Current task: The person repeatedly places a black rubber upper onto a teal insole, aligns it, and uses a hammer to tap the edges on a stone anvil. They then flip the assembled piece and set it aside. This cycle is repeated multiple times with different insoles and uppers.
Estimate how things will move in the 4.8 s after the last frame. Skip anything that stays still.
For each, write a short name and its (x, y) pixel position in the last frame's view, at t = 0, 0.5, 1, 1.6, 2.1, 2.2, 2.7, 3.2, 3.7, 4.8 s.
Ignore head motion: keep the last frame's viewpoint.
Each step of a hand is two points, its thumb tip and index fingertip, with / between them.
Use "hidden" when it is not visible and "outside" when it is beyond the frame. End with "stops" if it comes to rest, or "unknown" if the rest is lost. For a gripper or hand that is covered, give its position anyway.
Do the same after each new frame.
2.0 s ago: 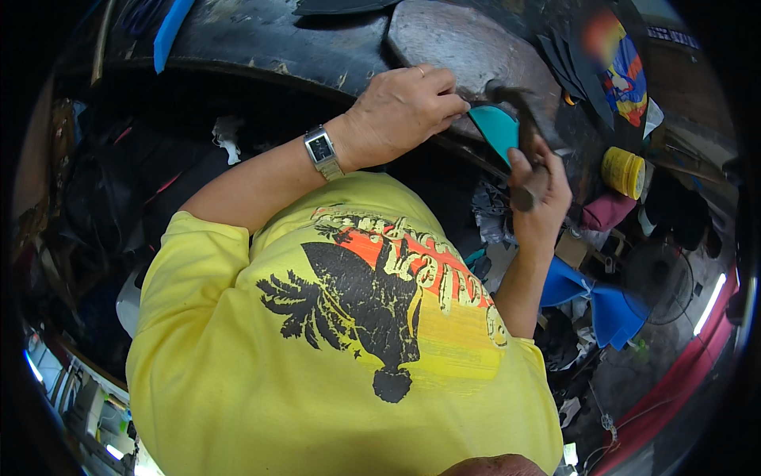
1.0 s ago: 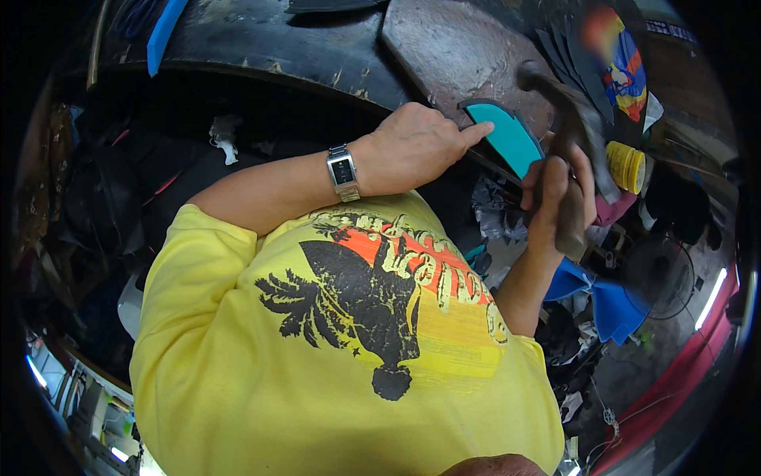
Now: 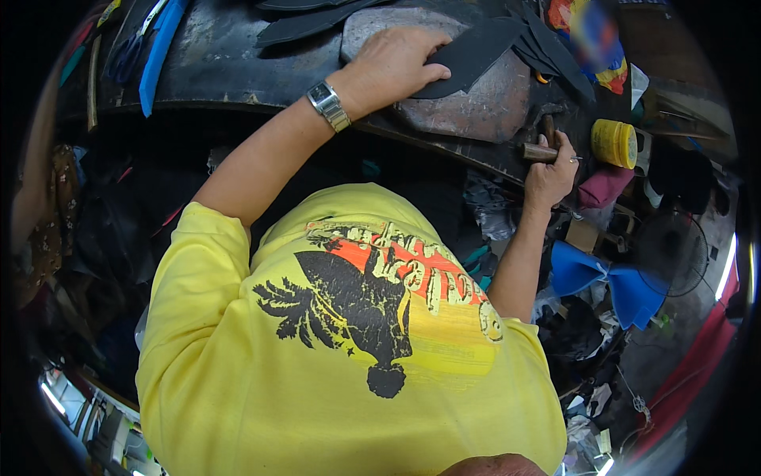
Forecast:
wooden-handled awl: (541, 154) (541, 154) (540, 160) (541, 165) (577, 169) (583, 174) (600, 220) (590, 199) (563, 158) (555, 170)
teal and black shoe piece: (466, 56) (475, 74) (463, 43) outside hidden hidden hidden hidden hidden hidden
teal and black shoe piece: hidden hidden outside outside outside outside outside (483, 95) (468, 110) (483, 124)
left hand: (451, 73)/(450, 48) (438, 75)/(436, 52) (420, 15)/(419, 7) (321, 12)/outside (299, 12)/(302, 1) (297, 10)/outside outside (428, 43)/(426, 36) (427, 96)/(420, 76) (457, 113)/(470, 103)
right hand: (542, 138)/(558, 133) (543, 138)/(559, 134) (544, 144)/(559, 142) (540, 145)/(557, 142) (564, 147)/(565, 144) (570, 158)/(569, 157) (596, 199)/(600, 197) (582, 174)/(587, 170) (548, 144)/(568, 139) (520, 136)/(534, 122)

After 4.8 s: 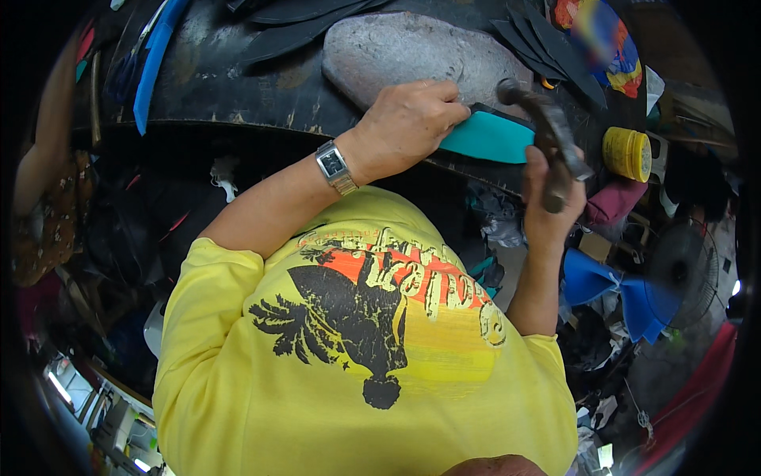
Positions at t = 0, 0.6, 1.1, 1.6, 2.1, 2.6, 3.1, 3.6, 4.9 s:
claw hammer with wooden handle: (547, 131) (559, 141) (503, 142) (562, 146) (502, 147) (509, 142) (500, 145) (488, 144) (513, 133)
wooden-handled awl: (556, 187) (561, 205) (509, 189) (561, 214) (508, 197) (518, 198) (506, 193) (495, 194) (527, 188)
left hand: (451, 124)/(466, 112) (440, 134)/(453, 123) (438, 138)/(447, 123) (437, 135)/(443, 126) (436, 136)/(446, 126) (435, 137)/(443, 128) (433, 136)/(437, 124) (433, 141)/(433, 130) (437, 135)/(433, 124)
right hand: (519, 149)/(535, 132) (522, 155)/(536, 146) (487, 165)/(498, 151) (531, 164)/(540, 148) (493, 168)/(504, 152) (497, 170)/(510, 151) (487, 170)/(496, 155) (485, 161)/(498, 141) (498, 159)/(510, 143)

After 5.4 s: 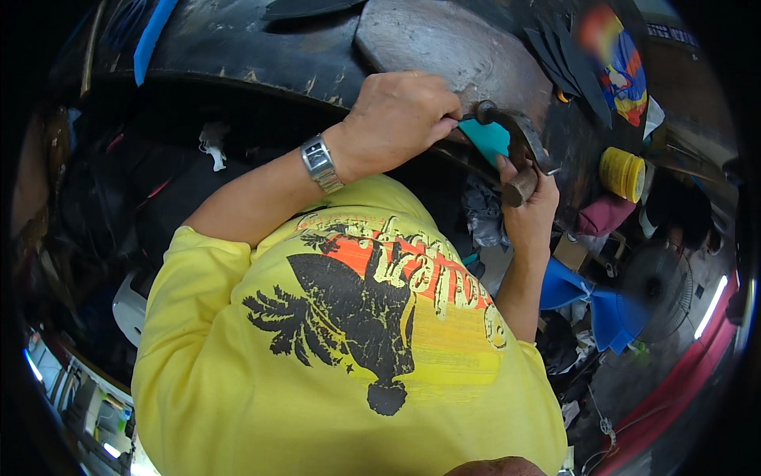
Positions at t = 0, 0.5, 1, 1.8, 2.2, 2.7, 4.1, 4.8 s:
claw hammer with wooden handle: (518, 138) (514, 136) (512, 141) (542, 146) (510, 142) (505, 141) (568, 148) (566, 149)
wooden-handled awl: (520, 187) (516, 187) (515, 190) (540, 209) (512, 190) (515, 192) (555, 163) (553, 163)
teal and black shoe piece: (489, 139) (488, 140) (487, 143) (497, 155) (488, 142) (487, 146) outside outside
left hand: (450, 123)/(450, 114) (456, 126)/(456, 116) (456, 127)/(456, 116) (456, 132)/(455, 122) (441, 133)/(445, 122) (436, 137)/(437, 128) unknown
right hand: (499, 161)/(510, 149) (501, 159)/(510, 144) (495, 165)/(504, 153) (508, 170)/(520, 154) (496, 166)/(505, 150) (490, 166)/(501, 154) (561, 155)/(575, 147) (560, 155)/(574, 148)

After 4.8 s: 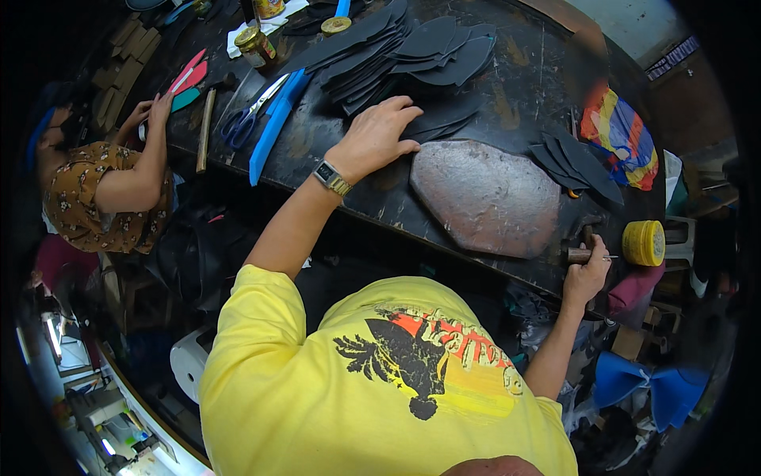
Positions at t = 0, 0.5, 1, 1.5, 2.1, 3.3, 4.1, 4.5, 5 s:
claw hammer with wooden handle: (589, 238) (589, 236) (593, 235) (544, 231) (556, 224) (546, 231) (535, 239) (549, 233) (536, 232)
wooden-handled awl: (579, 255) (580, 254) (586, 251) (539, 266) (559, 269) (547, 268) (533, 277) (553, 276) (542, 271)
teal and black shoe piece: (430, 112) (422, 111) (499, 200) (505, 235) (510, 237) (504, 239) stops
left hand: (420, 143)/(419, 107) (394, 127)/(401, 111) (485, 194)/(485, 177) (490, 225)/(493, 213) (487, 231)/(497, 223) (482, 234)/(483, 226) (483, 238)/(484, 229) (484, 234)/(483, 226) (483, 233)/(480, 224)
right hand: (584, 246)/(595, 235) (585, 245)/(596, 233) (589, 247)/(598, 230) (529, 247)/(537, 234) (544, 247)/(555, 233) (531, 249)/(543, 234) (518, 256)/(529, 240) (535, 252)/(547, 239) (524, 251)/(535, 237)

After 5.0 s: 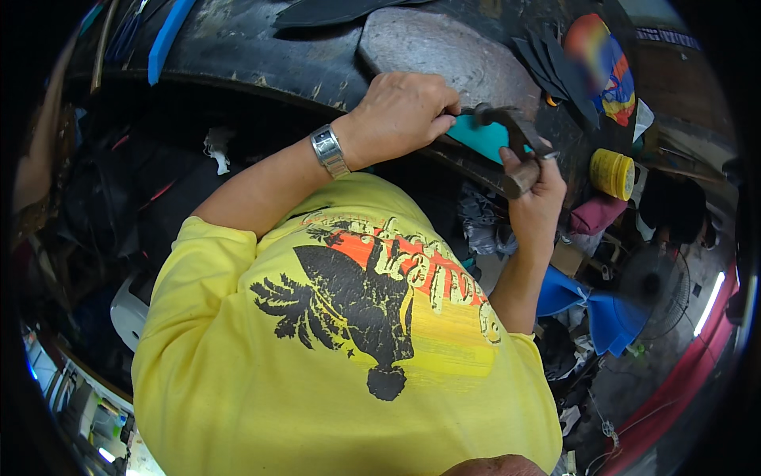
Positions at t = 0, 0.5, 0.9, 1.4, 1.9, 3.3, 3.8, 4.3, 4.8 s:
claw hammer with wooden handle: (517, 133) (504, 129) (519, 122) (499, 123) (544, 128) (496, 127) (483, 132) (615, 169) (644, 225)
wooden-handled awl: (521, 178) (502, 168) (515, 171) (499, 162) (540, 182) (494, 169) (480, 176) (606, 227) (625, 272)
teal and black shoe piece: (482, 137) (475, 135) (477, 135) (471, 134) (480, 151) (470, 134) (464, 134) (511, 153) (531, 157)
left hand: (449, 123)/(445, 112) (446, 119)/(441, 107) (445, 119)/(440, 107) (447, 119)/(440, 108) (436, 121)/(434, 110) (434, 122)/(437, 111) (423, 127)/(426, 117) (480, 153)/(493, 140) (503, 154)/(512, 130)
right hand: (502, 152)/(514, 138) (492, 152)/(501, 132) (493, 138)/(502, 122) (486, 145)/(494, 126) (513, 146)/(529, 128) (480, 148)/(489, 129) (468, 154)/(475, 136) (593, 174)/(602, 158) (630, 220)/(640, 198)

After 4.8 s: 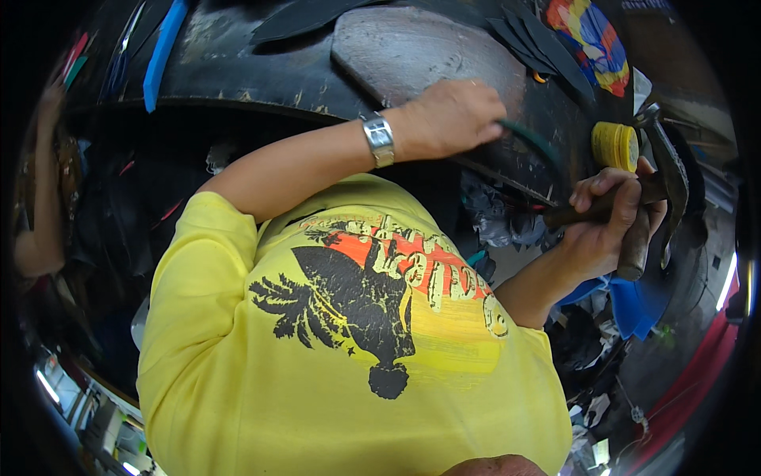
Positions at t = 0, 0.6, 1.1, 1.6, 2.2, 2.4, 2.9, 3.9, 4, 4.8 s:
claw hammer with wooden handle: (648, 190) (538, 116) (469, 129) (529, 76) (556, 94) (502, 99) (556, 126) (547, 124) (548, 125) (548, 131)
wooden-handled awl: (634, 244) (537, 175) (460, 168) (529, 107) (551, 150) (503, 130) (543, 139) (536, 137) (536, 137) (546, 157)
teal and black shoe piece: (523, 137) (460, 49) (460, 50) (458, 47) (460, 48) (461, 46) (462, 51) outside outside outside
teal and black shoe piece: hidden (320, 8) (320, 8) (320, 8) (320, 8) (320, 8) (320, 8) (320, 8) (320, 8) outside
left hand: (494, 137)/(500, 111) (443, 66)/(436, 38) (447, 65)/(453, 25) (445, 64)/(459, 40) (444, 67)/(456, 43) (447, 66)/(456, 43) (449, 69)/(457, 44) outside outside outside
right hand: (632, 185)/(641, 162) (511, 133)/(515, 118) (457, 144)/(470, 120) (509, 89)/(525, 75) (520, 109)/(531, 92) (495, 123)/(500, 101) (547, 133)/(560, 120) (543, 128)/(557, 118) (543, 129)/(557, 118) (550, 166)/(559, 143)

